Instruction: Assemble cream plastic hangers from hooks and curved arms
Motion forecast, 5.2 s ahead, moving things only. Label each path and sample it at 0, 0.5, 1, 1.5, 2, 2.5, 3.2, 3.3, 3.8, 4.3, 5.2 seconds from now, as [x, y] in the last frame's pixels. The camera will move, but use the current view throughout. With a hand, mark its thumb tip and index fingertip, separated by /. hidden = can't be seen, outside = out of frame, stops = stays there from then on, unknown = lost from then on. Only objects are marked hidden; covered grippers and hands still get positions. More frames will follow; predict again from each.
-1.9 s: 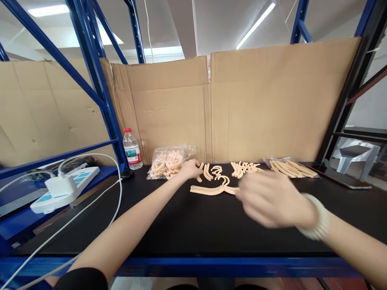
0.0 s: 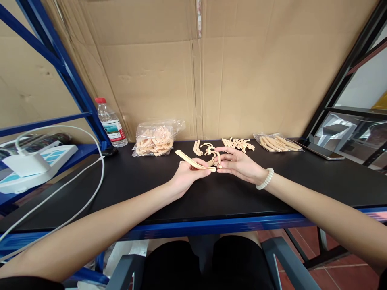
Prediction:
cream hanger hook: [217, 155] [228, 152] [222, 152] [221, 151] [223, 153] [217, 156] [215, 155] [214, 155] [214, 156] [211, 156] [204, 165]
cream curved hanger arm: hidden hidden hidden hidden hidden hidden hidden [229, 140] [217, 147] [216, 143] [224, 152]
left hand: [213, 173]/[207, 169] [214, 172]/[209, 169] [214, 174]/[210, 171] [215, 175]/[212, 174] [213, 169]/[207, 167] [215, 174]/[203, 169] [214, 171]/[211, 166] [213, 170]/[209, 166] [213, 172]/[211, 167] [215, 173]/[211, 168] [217, 179]/[214, 175]
right hand: [219, 165]/[216, 150] [220, 164]/[220, 162] [218, 167]/[215, 169] [216, 168]/[216, 169] [214, 167]/[215, 167] [224, 145]/[222, 147] [222, 146]/[221, 149] [225, 136]/[222, 139] [227, 147]/[221, 149] [222, 161]/[220, 157] [217, 174]/[216, 171]

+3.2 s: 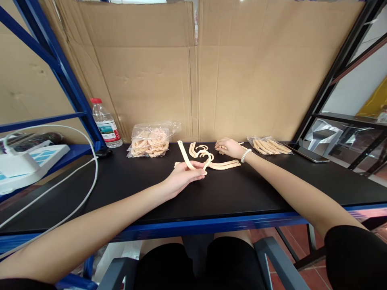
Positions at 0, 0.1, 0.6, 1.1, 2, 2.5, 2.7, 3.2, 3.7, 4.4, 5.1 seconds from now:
cream curved hanger arm: [187, 160] [186, 160] [186, 160] [185, 161] [187, 166] [186, 163] [186, 159] [187, 158] [186, 165] [193, 171] [191, 167]
cream hanger hook: [209, 157] [208, 157] [208, 157] [205, 157] [198, 167] [199, 164] [202, 159] [209, 156] [210, 154] [209, 155] [207, 153]
cream curved hanger arm: hidden [223, 143] [211, 149] [210, 145] [217, 154] [216, 156] [213, 154] [222, 162] [220, 170] [222, 169] [220, 166]
left hand: [207, 172]/[205, 167] [207, 171]/[204, 167] [207, 173]/[205, 168] [209, 174]/[205, 170] [210, 180]/[208, 176] [209, 178]/[204, 174] [207, 174]/[202, 170] [205, 168]/[200, 168] [183, 163]/[182, 159] [185, 172]/[183, 174] [182, 167]/[182, 169]
right hand: [217, 148]/[216, 151] [219, 139]/[217, 141] [220, 150]/[215, 151] [215, 163]/[214, 159] [211, 175]/[210, 172] [209, 178]/[209, 173] [205, 176]/[209, 173] [217, 163]/[219, 160] [229, 168]/[227, 167] [232, 169]/[234, 167] [230, 165]/[230, 165]

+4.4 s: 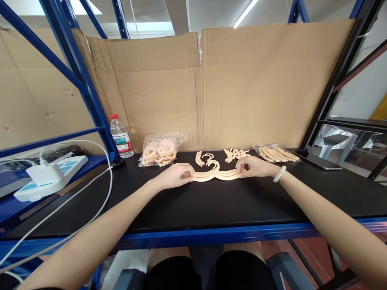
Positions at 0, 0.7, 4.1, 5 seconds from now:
left hand: [193, 180]/[191, 182] [190, 175]/[190, 177] [189, 162]/[192, 158] [200, 148]/[198, 147]
right hand: [239, 177]/[241, 175] [236, 173]/[237, 173] [217, 150]/[212, 152] [209, 142]/[207, 143]

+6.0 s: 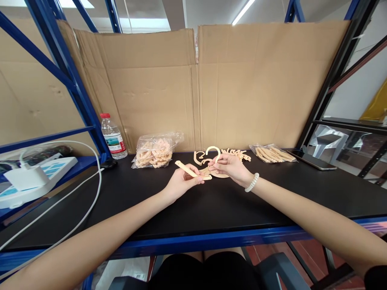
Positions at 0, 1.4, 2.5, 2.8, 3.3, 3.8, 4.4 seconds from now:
cream hanger hook: [215, 149] [212, 161] [209, 160] [213, 160] [206, 162] stops
cream curved hanger arm: hidden hidden hidden hidden [228, 155] [212, 153] [222, 153]
left hand: [205, 179]/[199, 176] [207, 181]/[200, 180] [208, 174]/[206, 171] [208, 175]/[208, 171] [209, 176]/[206, 173] [208, 178]/[205, 175] [209, 179]/[206, 177]
right hand: [211, 166]/[216, 163] [205, 178]/[210, 177] [223, 149]/[221, 150] [224, 160]/[221, 160] [225, 152]/[222, 154] [216, 158]/[216, 157] [215, 173]/[215, 168]

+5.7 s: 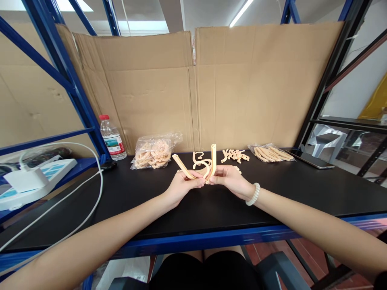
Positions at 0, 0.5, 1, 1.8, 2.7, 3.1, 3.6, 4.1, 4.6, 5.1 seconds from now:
cream curved hanger arm: [186, 171] [187, 170] [185, 167] [196, 181] [195, 180] [195, 180] [195, 179] [195, 180] [195, 181] [193, 177]
cream hanger hook: [206, 166] [205, 163] [207, 158] [215, 158] [212, 163] stops
cream curved hanger arm: [214, 162] [218, 162] [221, 176] [226, 178] [226, 178] [226, 177] [227, 178] [226, 178] stops
left hand: [208, 182]/[206, 179] [206, 178]/[203, 175] [198, 170]/[193, 169] [189, 181]/[188, 182] [184, 174]/[189, 178] [184, 175]/[190, 176] [186, 176]/[191, 177] [186, 176]/[191, 178] [187, 177]/[191, 179] [190, 169]/[193, 170]
right hand: [207, 181]/[206, 177] [206, 179]/[206, 176] [230, 178]/[229, 174] [237, 177]/[235, 176] [237, 174]/[235, 174] [235, 173]/[233, 174] [232, 174]/[230, 174] [233, 174]/[230, 174] [233, 172]/[231, 173] [222, 159]/[221, 160]

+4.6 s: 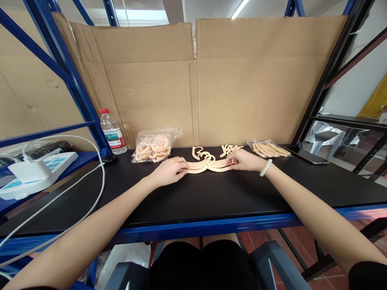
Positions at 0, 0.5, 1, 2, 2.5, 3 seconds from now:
cream curved hanger arm: [193, 153] [193, 153] [194, 154] [190, 140] [189, 156] [188, 158]
cream hanger hook: [199, 148] [199, 148] [198, 147] [209, 132] [213, 139] [216, 143]
left hand: [186, 170]/[189, 172] [189, 163]/[192, 164] [195, 152]/[191, 153] [192, 140]/[193, 140] [195, 158]/[188, 156] [196, 163]/[190, 159]
right hand: [231, 166]/[228, 167] [221, 154]/[219, 155] [200, 151]/[198, 149] [206, 143]/[208, 142] [210, 154]/[217, 151] [210, 157]/[210, 159]

